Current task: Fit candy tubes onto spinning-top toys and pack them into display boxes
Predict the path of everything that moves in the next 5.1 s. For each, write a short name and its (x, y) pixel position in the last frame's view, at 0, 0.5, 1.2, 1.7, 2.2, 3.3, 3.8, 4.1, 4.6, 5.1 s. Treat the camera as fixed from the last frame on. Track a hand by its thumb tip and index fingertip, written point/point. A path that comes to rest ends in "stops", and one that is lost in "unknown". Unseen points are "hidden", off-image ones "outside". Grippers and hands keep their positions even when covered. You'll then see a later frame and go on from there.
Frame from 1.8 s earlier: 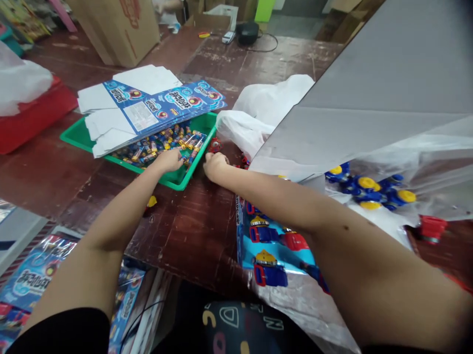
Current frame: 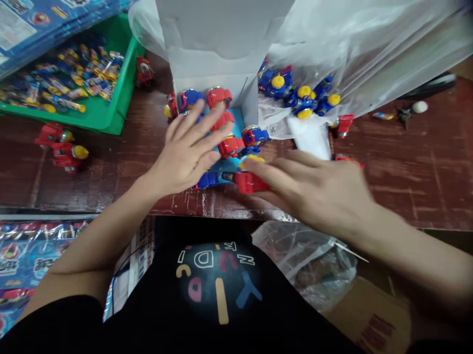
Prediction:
red spinning-top toy with yellow cap: (251, 177) (227, 175) (233, 175) stops
red spinning-top toy with yellow cap: (171, 105) (171, 105) (159, 100) (140, 93) (208, 149) (254, 100) (244, 104) stops
red spinning-top toy with yellow cap: (69, 155) (69, 155) (69, 155) (69, 155) (69, 155) (69, 155) (60, 153) (54, 151) (97, 162) (137, 172)
blue and yellow candy tube: hidden hidden hidden (30, 70) (161, 161) hidden hidden hidden hidden hidden
left hand: (224, 158)/(233, 131) (204, 149)/(219, 134) (105, 96)/(103, 83) (70, 87)/(60, 79) (166, 165)/(169, 151) (229, 95)/(235, 94) (38, 54)/(51, 54) (42, 63)/(47, 66) (98, 105)/(99, 93) (94, 84)/(90, 81)
right hand: (260, 183)/(248, 161) (234, 175)/(229, 162) (166, 123)/(163, 119) (137, 129)/(126, 91) (195, 165)/(193, 145) (261, 102)/(244, 92) unknown

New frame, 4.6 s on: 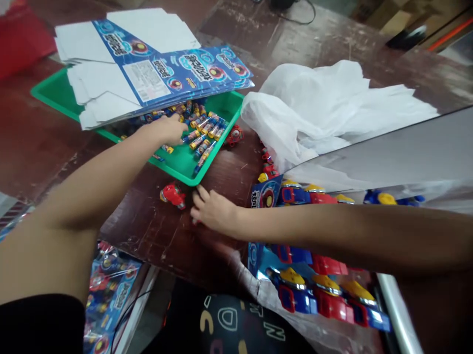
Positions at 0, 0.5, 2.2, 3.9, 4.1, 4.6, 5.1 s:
red spinning-top toy with yellow cap: (175, 214) (208, 237) (383, 235) hidden hidden hidden hidden
blue display box of spinning tops: (314, 246) (314, 246) (314, 246) (351, 261) (358, 262) (335, 239) (354, 253)
left hand: (182, 144)/(184, 132) (192, 132)/(187, 126) (383, 299)/(391, 284) (351, 316)/(323, 288) (344, 277)/(316, 267) (308, 265)/(286, 264) outside/(375, 284)
right hand: (200, 216)/(195, 211) (214, 260)/(207, 236) (439, 272)/(447, 250) outside/(440, 327) outside/(455, 307) (411, 289)/(401, 277) (381, 289)/(370, 260)

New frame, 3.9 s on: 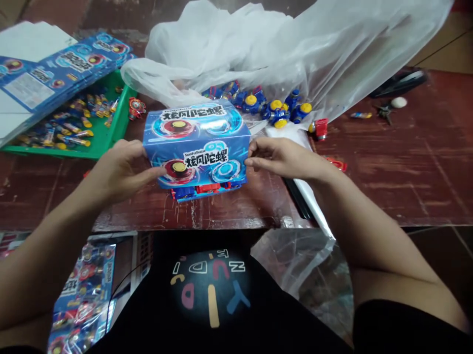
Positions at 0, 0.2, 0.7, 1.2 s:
left hand: (173, 176)/(164, 172) (163, 157)/(142, 158) (170, 168)/(151, 173) (144, 133)/(137, 142)
right hand: (245, 168)/(250, 164) (247, 148)/(251, 147) (246, 154)/(247, 151) (231, 163)/(230, 151)

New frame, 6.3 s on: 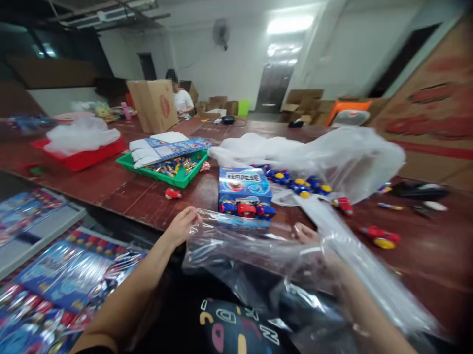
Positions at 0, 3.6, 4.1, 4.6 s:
red spinning-top toy with yellow cap: (246, 209) (245, 182) hidden hidden
blue display box of spinning tops: (245, 197) (243, 199) (253, 197) (268, 195)
clear plastic bag: (255, 261) (242, 205) (255, 203) (275, 200)
right hand: (288, 225)/(299, 236) (266, 197)/(264, 199) unknown

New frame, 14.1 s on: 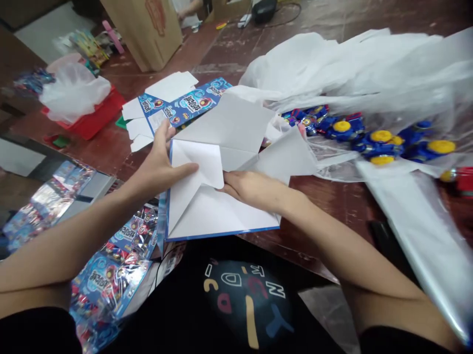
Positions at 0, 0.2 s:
left hand: (195, 165)/(173, 118) (186, 167)/(179, 123)
right hand: (219, 191)/(218, 190) (313, 165)/(321, 138)

